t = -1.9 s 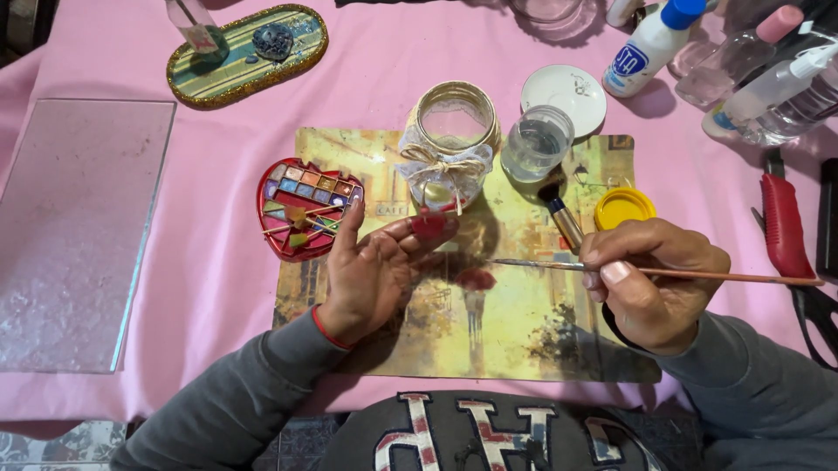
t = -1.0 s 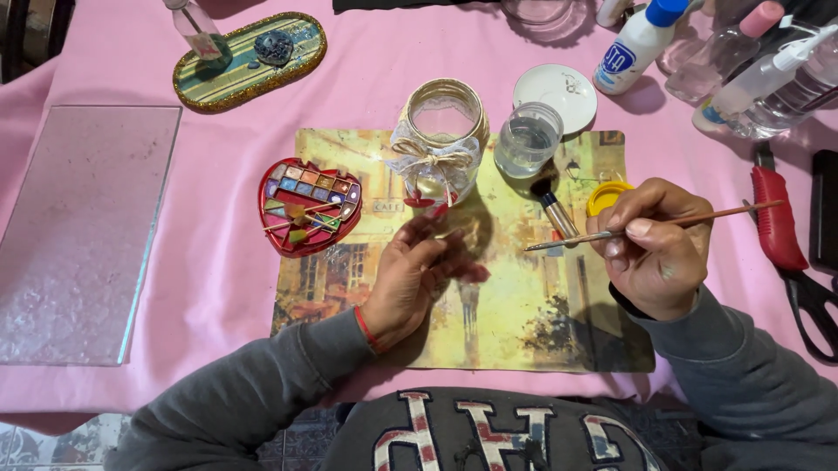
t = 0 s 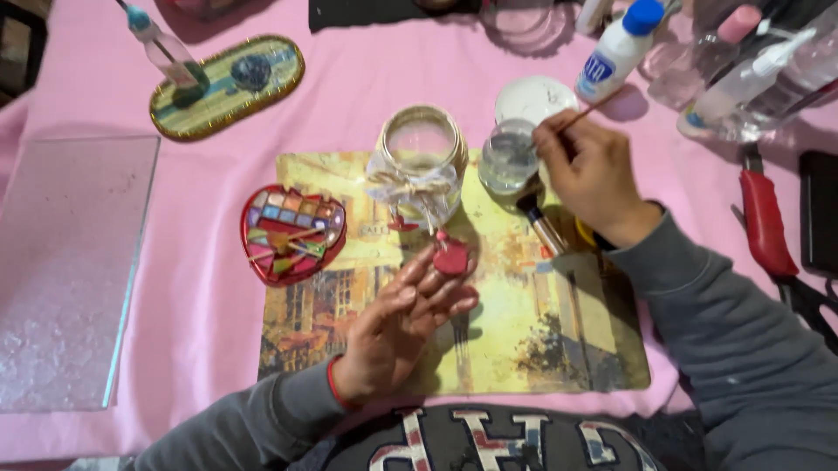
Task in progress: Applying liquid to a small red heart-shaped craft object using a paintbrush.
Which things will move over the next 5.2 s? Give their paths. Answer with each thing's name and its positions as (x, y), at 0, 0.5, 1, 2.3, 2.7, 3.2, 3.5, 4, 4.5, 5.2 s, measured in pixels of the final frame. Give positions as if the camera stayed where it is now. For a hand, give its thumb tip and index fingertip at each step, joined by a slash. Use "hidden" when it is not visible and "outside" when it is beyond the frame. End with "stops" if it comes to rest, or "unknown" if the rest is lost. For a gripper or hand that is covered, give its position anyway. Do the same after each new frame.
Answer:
thin orange-handled paintbrush: (576, 118) (607, 110) (568, 132) (586, 279) (579, 276) (573, 281) (573, 283) (575, 282) (572, 284) (581, 283)
left hand: (411, 292)/(442, 238) (389, 280)/(435, 256) (384, 283)/(429, 256) (427, 281)/(441, 247) (426, 270)/(440, 247) stops
right hand: (538, 132)/(539, 142) (573, 110)/(572, 121) (578, 120)/(567, 126) (520, 271)/(513, 265) (516, 272)/(510, 269) (506, 279)/(504, 281) (507, 277)/(504, 276) (509, 272)/(503, 269) (506, 271)/(506, 269) (515, 267)/(513, 267)

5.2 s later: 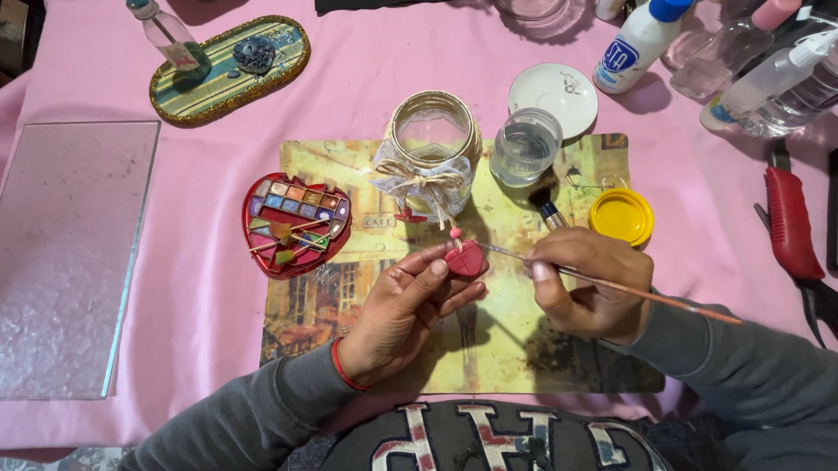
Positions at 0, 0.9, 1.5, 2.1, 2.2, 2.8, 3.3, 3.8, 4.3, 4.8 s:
thin orange-handled paintbrush: (606, 283) (620, 288) (614, 316) (620, 139) (644, 115) (607, 127) (617, 117) (596, 134) (626, 274) (620, 274)
left hand: (442, 264)/(458, 244) (440, 264)/(461, 246) (438, 264)/(461, 247) (435, 266)/(465, 253) (427, 257)/(462, 252) (438, 258)/(454, 248) (437, 261)/(457, 249) (437, 264)/(461, 248) stops
right hand: (536, 265)/(533, 264) (542, 272)/(541, 276) (539, 300)/(533, 299) (607, 127)/(601, 135) (591, 117)/(591, 124) (556, 125)/(561, 139) (594, 114)/(598, 118) (596, 127)/(580, 124) (549, 262)/(542, 256) (550, 261)/(540, 262)

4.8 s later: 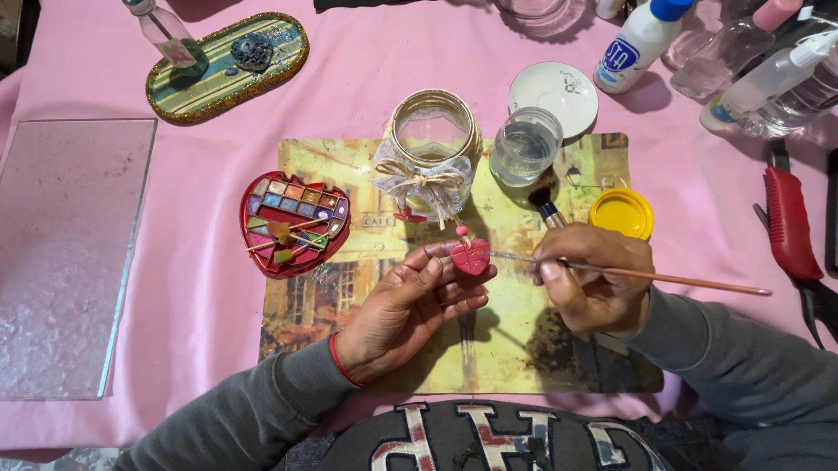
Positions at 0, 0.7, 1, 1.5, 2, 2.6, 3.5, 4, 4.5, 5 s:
thin orange-handled paintbrush: (619, 272) (610, 279) (609, 295) (593, 299) (586, 303) (574, 312) (587, 313) (589, 325) (584, 312) (588, 312)
right hand: (549, 260)/(540, 260) (540, 263)/(531, 262) (542, 283)/(528, 284) (526, 277)/(515, 272) (520, 277)/(512, 271) (515, 292)/(507, 283) (521, 289)/(512, 288) (519, 302)/(513, 301) (517, 286)/(508, 282) (518, 287)/(512, 283)

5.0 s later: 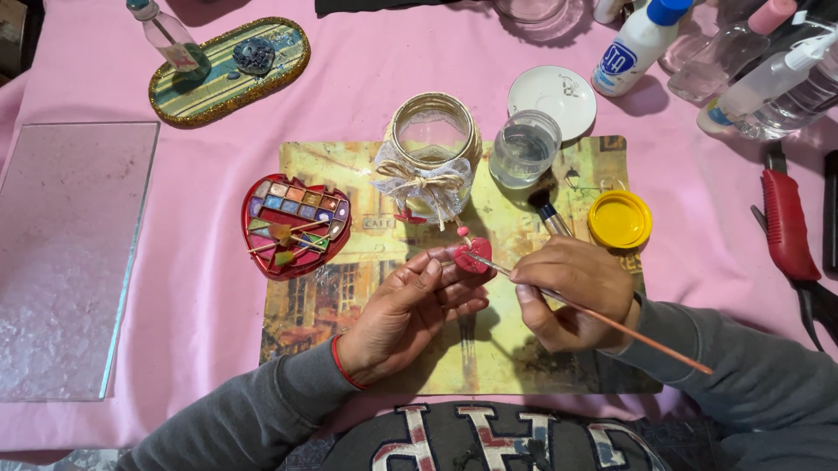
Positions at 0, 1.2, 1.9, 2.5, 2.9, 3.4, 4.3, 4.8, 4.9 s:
thin orange-handled paintbrush: (588, 313) (595, 312) (599, 309) (632, 270) (646, 284) (593, 289) (565, 310) (580, 317) (587, 320)
red heart-shaped charm: (473, 255) (473, 254) (474, 253) (470, 238) (463, 236) (473, 244) stops
left hand: (433, 265)/(464, 248) (429, 262)/(461, 251) (428, 263)/(462, 249) (426, 255)/(461, 241) (418, 247)/(454, 231) (414, 257)/(464, 240) (411, 254)/(464, 240) (406, 253)/(461, 242) (404, 253)/(462, 241)
right hand: (518, 287)/(512, 283) (520, 297)/(513, 296) (530, 292)/(519, 289) (559, 257)/(552, 261) (560, 271)/(556, 273) (524, 268)/(521, 264) (503, 288)/(497, 285) (515, 296)/(510, 295) (520, 295)/(515, 296)

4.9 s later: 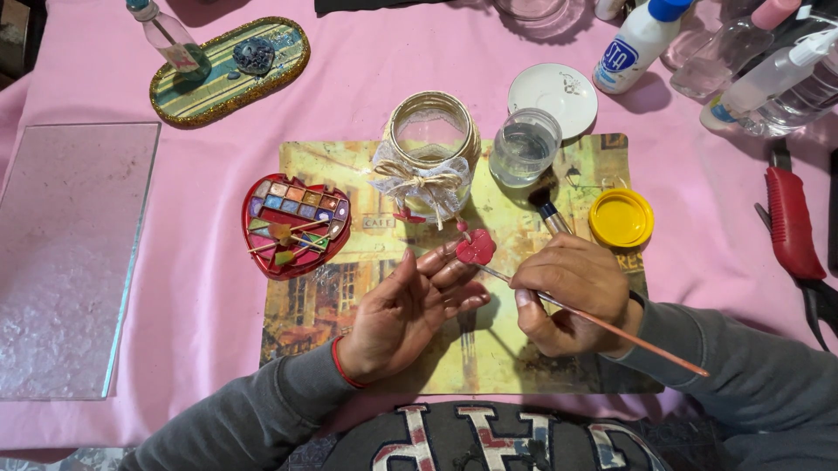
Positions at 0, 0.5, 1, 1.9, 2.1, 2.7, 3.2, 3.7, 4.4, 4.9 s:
thin orange-handled paintbrush: (587, 318) (630, 322) (625, 313) (618, 303) (621, 293) (633, 286) (608, 270) (613, 273) (627, 273) (629, 287)
right hand: (520, 294)/(515, 295) (545, 292)/(543, 298) (540, 290)/(535, 292) (538, 288)/(532, 285) (537, 275)/(532, 280) (545, 270)/(540, 278) (534, 246)/(527, 250) (536, 248)/(530, 251) (543, 251)/(541, 259) (545, 260)/(543, 267)

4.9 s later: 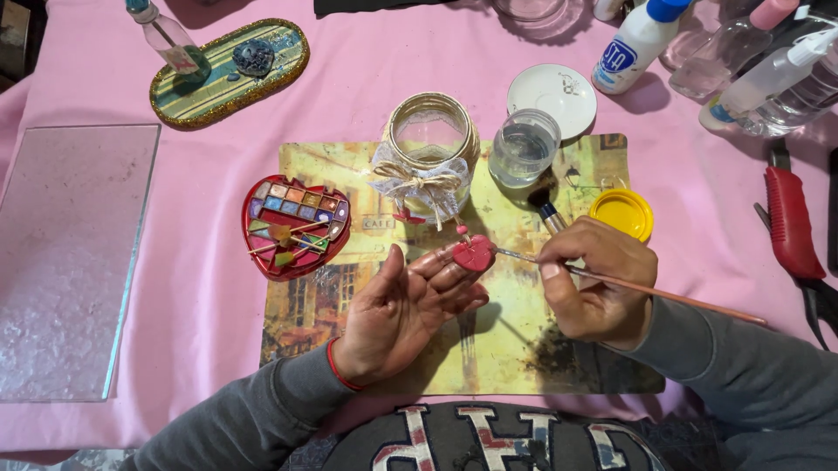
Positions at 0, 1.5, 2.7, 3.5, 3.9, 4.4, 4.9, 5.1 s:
thin orange-handled paintbrush: (627, 285) (628, 292) (606, 252) (572, 192) (575, 191) (593, 262) (573, 276) (572, 280)
right hand: (543, 258)/(541, 266) (544, 269)/(541, 277) (533, 237)/(527, 241) (530, 201)/(526, 206) (527, 202)/(525, 211) (513, 245)/(513, 250) (499, 259)/(497, 262) (498, 264)/(496, 269)

